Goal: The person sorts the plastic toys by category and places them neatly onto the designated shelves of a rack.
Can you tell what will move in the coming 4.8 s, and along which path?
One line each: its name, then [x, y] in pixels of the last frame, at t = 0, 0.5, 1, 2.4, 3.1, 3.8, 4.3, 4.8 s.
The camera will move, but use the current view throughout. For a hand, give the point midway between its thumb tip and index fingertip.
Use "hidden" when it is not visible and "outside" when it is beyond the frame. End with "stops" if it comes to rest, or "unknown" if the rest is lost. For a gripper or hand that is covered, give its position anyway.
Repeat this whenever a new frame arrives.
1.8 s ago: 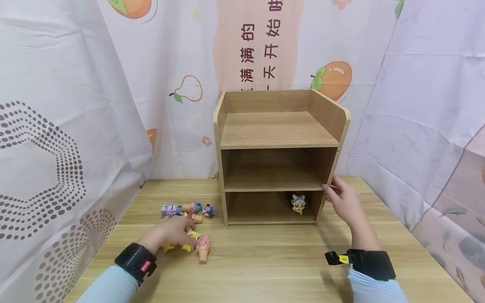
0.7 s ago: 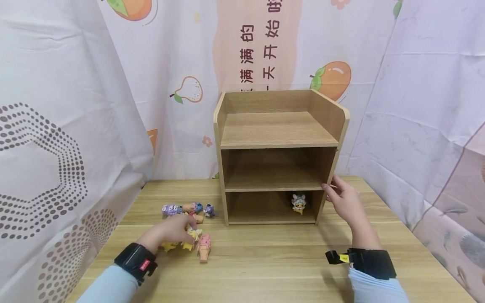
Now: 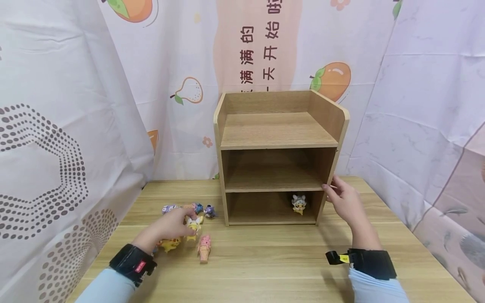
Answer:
Pikachu figure with white hood: [195, 226] [199, 220] [207, 222] [245, 213] [259, 216] [267, 214] [269, 206] [271, 202]
left hand: [199, 230] [203, 225] [213, 227] [251, 218] [264, 221] [273, 218] [276, 211] [278, 204]

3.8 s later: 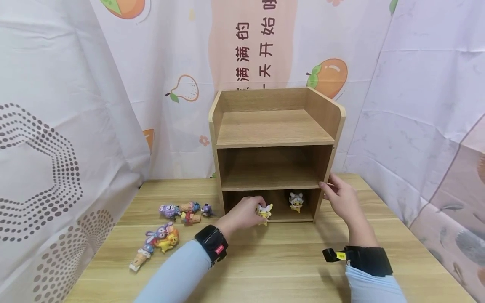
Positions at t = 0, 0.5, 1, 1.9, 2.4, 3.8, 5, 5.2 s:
Pikachu figure with white hood: [264, 212] [266, 204] [269, 200] [270, 200] stops
left hand: [270, 216] [273, 209] [275, 202] [276, 203] stops

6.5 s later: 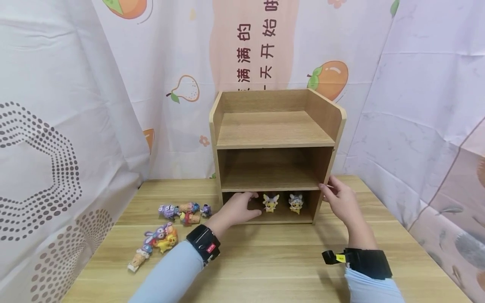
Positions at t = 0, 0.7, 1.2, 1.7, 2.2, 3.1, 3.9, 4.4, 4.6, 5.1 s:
Pikachu figure with orange hood: [166, 242] [166, 242] [166, 242] [166, 242] [166, 242] [166, 242] [173, 238] stops
left hand: [264, 204] [249, 217] [227, 219] [206, 215] [193, 215] [181, 236] [177, 244] stops

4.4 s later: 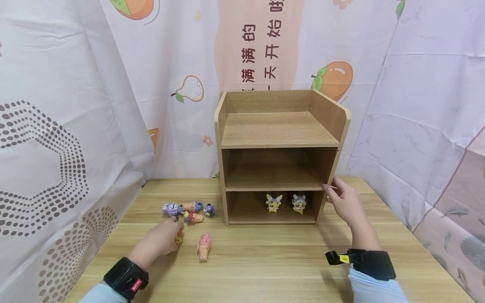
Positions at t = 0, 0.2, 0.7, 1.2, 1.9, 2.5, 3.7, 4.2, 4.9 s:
Pikachu figure with orange hood: [179, 237] [179, 237] [180, 237] [181, 235] [183, 230] [187, 223] [196, 220] [204, 219] [223, 219]
left hand: [181, 241] [181, 241] [183, 242] [187, 240] [192, 236] [196, 227] [203, 224] [211, 223] [230, 223]

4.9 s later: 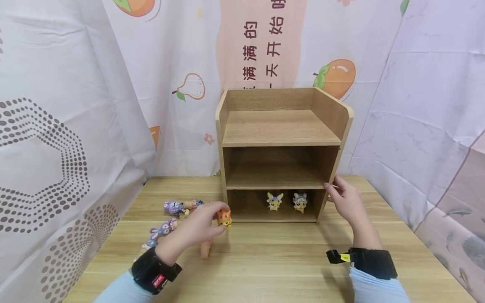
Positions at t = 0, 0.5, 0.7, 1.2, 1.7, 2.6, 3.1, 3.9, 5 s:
Pikachu figure with orange hood: [224, 217] [239, 217] [241, 215] [246, 209] [251, 205] stops
left hand: [231, 222] [245, 220] [248, 218] [253, 210] [257, 206] [257, 203] stops

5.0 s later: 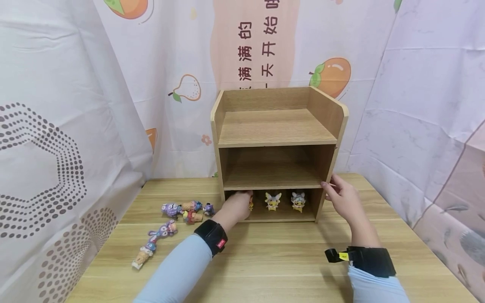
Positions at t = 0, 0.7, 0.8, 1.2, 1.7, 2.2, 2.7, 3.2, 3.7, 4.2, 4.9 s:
left hand: [254, 202] [255, 206] [255, 207] [252, 211] [239, 211] [218, 199] [197, 193] [184, 196] [172, 207] [159, 235] [153, 254]

